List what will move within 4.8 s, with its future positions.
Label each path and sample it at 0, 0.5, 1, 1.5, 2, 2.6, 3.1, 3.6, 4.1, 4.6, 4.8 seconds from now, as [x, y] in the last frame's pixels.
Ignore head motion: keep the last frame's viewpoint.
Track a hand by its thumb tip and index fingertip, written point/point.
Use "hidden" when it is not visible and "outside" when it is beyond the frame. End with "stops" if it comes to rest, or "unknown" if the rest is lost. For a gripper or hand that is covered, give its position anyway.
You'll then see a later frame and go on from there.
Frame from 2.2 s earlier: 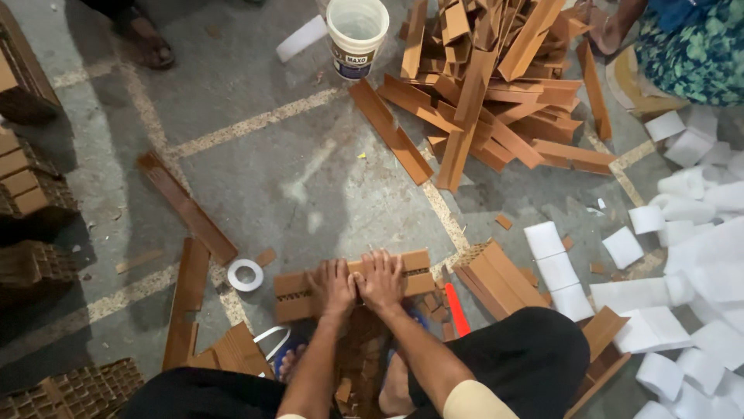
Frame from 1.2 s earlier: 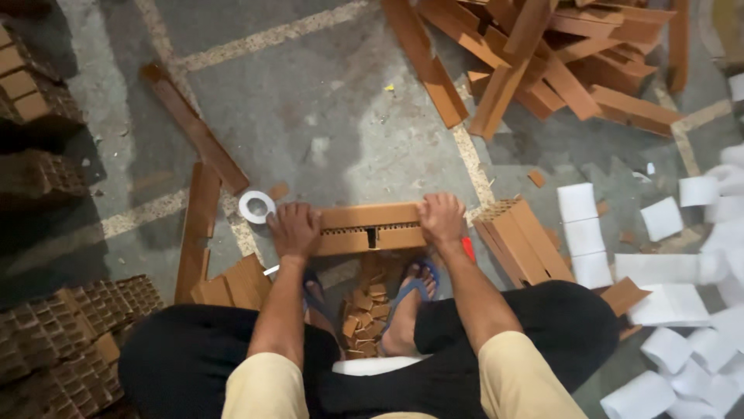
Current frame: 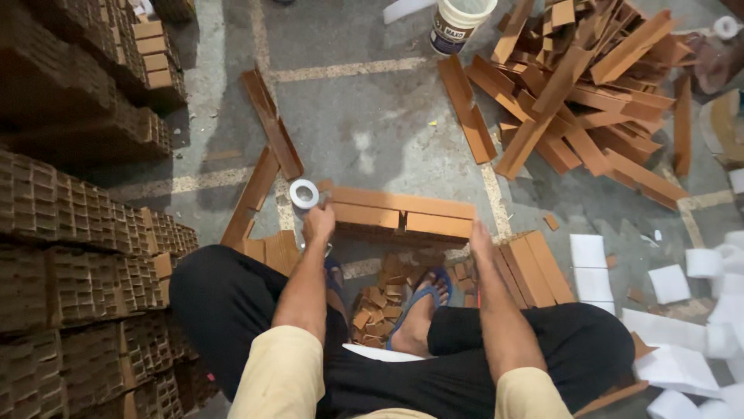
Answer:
left hand: [325, 196]/[325, 208] [393, 231]/[387, 187] [391, 235]/[400, 198] [390, 225]/[408, 200] [394, 229]/[408, 204] [391, 227]/[404, 196] [396, 216]/[412, 194] [392, 236]/[403, 206] [410, 201]/[399, 202] [408, 198]/[394, 197] [379, 190]/[368, 196]
right hand: [473, 211]/[474, 221] [420, 236]/[441, 197] [427, 227]/[426, 196] [415, 215]/[426, 191] [413, 178]/[421, 174] [444, 188]/[450, 188] [423, 210]/[439, 181] [414, 240]/[412, 200] [416, 233]/[407, 209] stops

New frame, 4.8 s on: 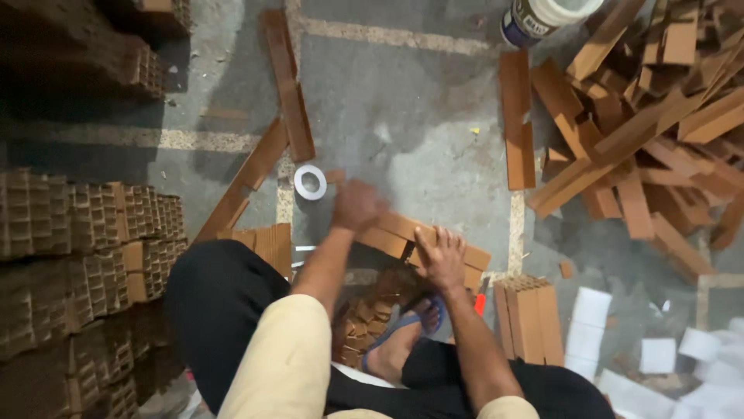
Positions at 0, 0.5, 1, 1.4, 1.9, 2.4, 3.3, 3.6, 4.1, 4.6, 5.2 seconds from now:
left hand: [390, 201]/[375, 201] [365, 183]/[353, 183] [411, 212]/[402, 210] [406, 224]/[409, 199] [392, 232]/[408, 208] [384, 245]/[402, 213] [389, 251]/[408, 210] [394, 233]/[400, 207] [394, 247]/[411, 206] [391, 244]/[410, 201] [364, 220]/[369, 191]
right hand: [418, 260]/[417, 226] [418, 261]/[414, 227] [407, 260]/[411, 220] [411, 262]/[420, 221] [410, 251]/[428, 215] [412, 194]/[422, 185] [441, 230]/[457, 207] [383, 201]/[399, 171] [490, 220]/[495, 216] [466, 238]/[488, 229] [412, 251]/[435, 231]

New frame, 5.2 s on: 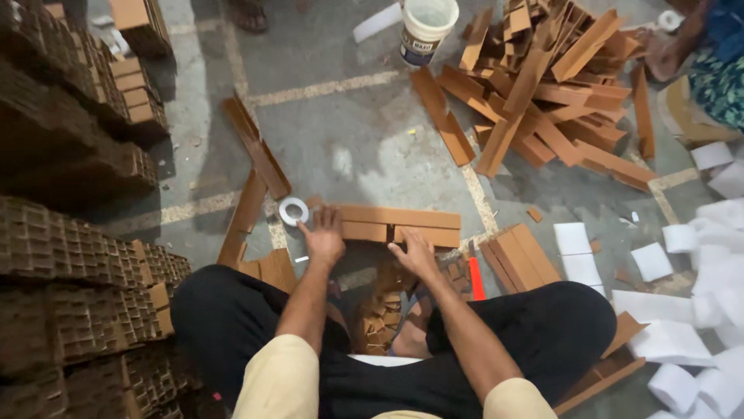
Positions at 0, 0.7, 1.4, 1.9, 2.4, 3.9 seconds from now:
left hand: [340, 236]/[335, 211] [454, 223]/[455, 189] [443, 207]/[432, 184] [425, 172]/[422, 152] [443, 206]/[433, 169] [366, 228]/[377, 198]
right hand: [389, 246]/[403, 225] [409, 200]/[425, 170] [409, 195]/[417, 158] [417, 194]/[414, 170] [466, 177]/[428, 144] [426, 195]/[434, 166]

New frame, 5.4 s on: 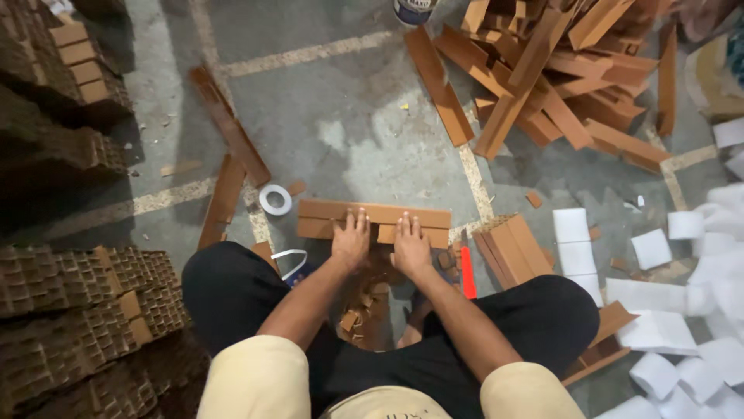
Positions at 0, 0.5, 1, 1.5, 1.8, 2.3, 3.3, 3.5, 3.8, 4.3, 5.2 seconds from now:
stack of folded brown cardboard strips: [374, 225] [372, 228] [372, 229] [367, 231] [368, 231] [368, 232] [375, 243] [374, 241] [376, 238] [371, 233] [361, 233]
notched brown cardboard channel strip: hidden hidden hidden hidden hidden [328, 105] [328, 105] [328, 105] [331, 95] [380, 96] [467, 132]
left hand: [368, 264]/[368, 218] [369, 252]/[372, 224] [339, 250]/[322, 226] [334, 261]/[309, 217] [336, 253]/[310, 212] [330, 244]/[314, 215] [313, 181]/[296, 156] [320, 175]/[297, 146] [316, 162]/[298, 144] [362, 181]/[374, 183] [410, 238]/[412, 209]
right hand: [394, 254]/[400, 221] [381, 249]/[379, 224] [420, 251]/[434, 223] [417, 260]/[433, 224] [412, 260]/[433, 226] [408, 264]/[430, 229] [399, 226]/[415, 210] [398, 227]/[413, 209] [399, 225]/[414, 208] [397, 215]/[409, 199] [425, 222]/[432, 195]

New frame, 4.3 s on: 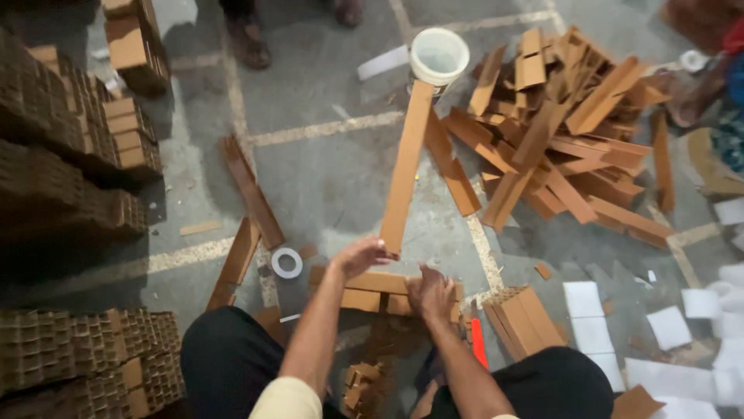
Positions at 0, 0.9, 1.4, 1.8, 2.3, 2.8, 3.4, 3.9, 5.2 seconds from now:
notched brown cardboard channel strip: [406, 170] [494, 217] [436, 265] [425, 245] [438, 242] [431, 247] [420, 248] [457, 282] [409, 313]
left hand: [380, 243]/[391, 245] [429, 308]/[430, 277] [402, 291]/[427, 283] [404, 290]/[421, 261] [427, 289]/[425, 250] [422, 291]/[424, 263] [424, 282]/[420, 272] [435, 318]/[436, 293] [426, 291]/[425, 280]
right hand: [411, 277]/[423, 262] [446, 294]/[453, 266] [447, 348]/[411, 317] [444, 314]/[411, 301] [412, 309]/[425, 266] [409, 313]/[414, 279] [408, 302]/[407, 286] [454, 289]/[489, 242] [407, 314]/[408, 306]

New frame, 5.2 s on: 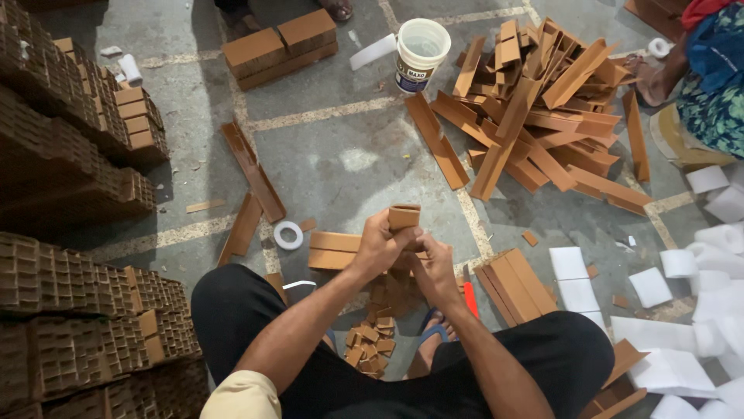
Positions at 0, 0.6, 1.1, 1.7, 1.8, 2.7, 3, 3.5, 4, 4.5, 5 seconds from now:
stack of folded brown cardboard strips: [372, 254] [372, 254] [372, 254] [372, 254] [372, 254] [372, 254] [382, 240] [383, 231] [384, 229] stops
notched brown cardboard channel strip: [402, 233] [449, 234] [478, 233] [478, 232] [469, 237] [383, 259] [383, 267] [385, 264] [386, 261] [386, 254] [384, 255]
left hand: [419, 231]/[417, 223] [417, 290]/[422, 268] [422, 288]/[426, 250] [423, 282]/[423, 248] [428, 283]/[432, 242] [355, 271]/[359, 256] [355, 269]/[362, 255] [359, 271]/[362, 251] [359, 258]/[367, 228] stops
right hand: [403, 251]/[404, 248] [462, 226]/[467, 224] [511, 216]/[519, 213] [517, 218]/[523, 209] [505, 222]/[508, 212] [424, 266]/[434, 237] [414, 284]/[416, 261] [416, 281]/[416, 254] [413, 281]/[412, 233] [413, 272]/[410, 227] [409, 271]/[410, 227]

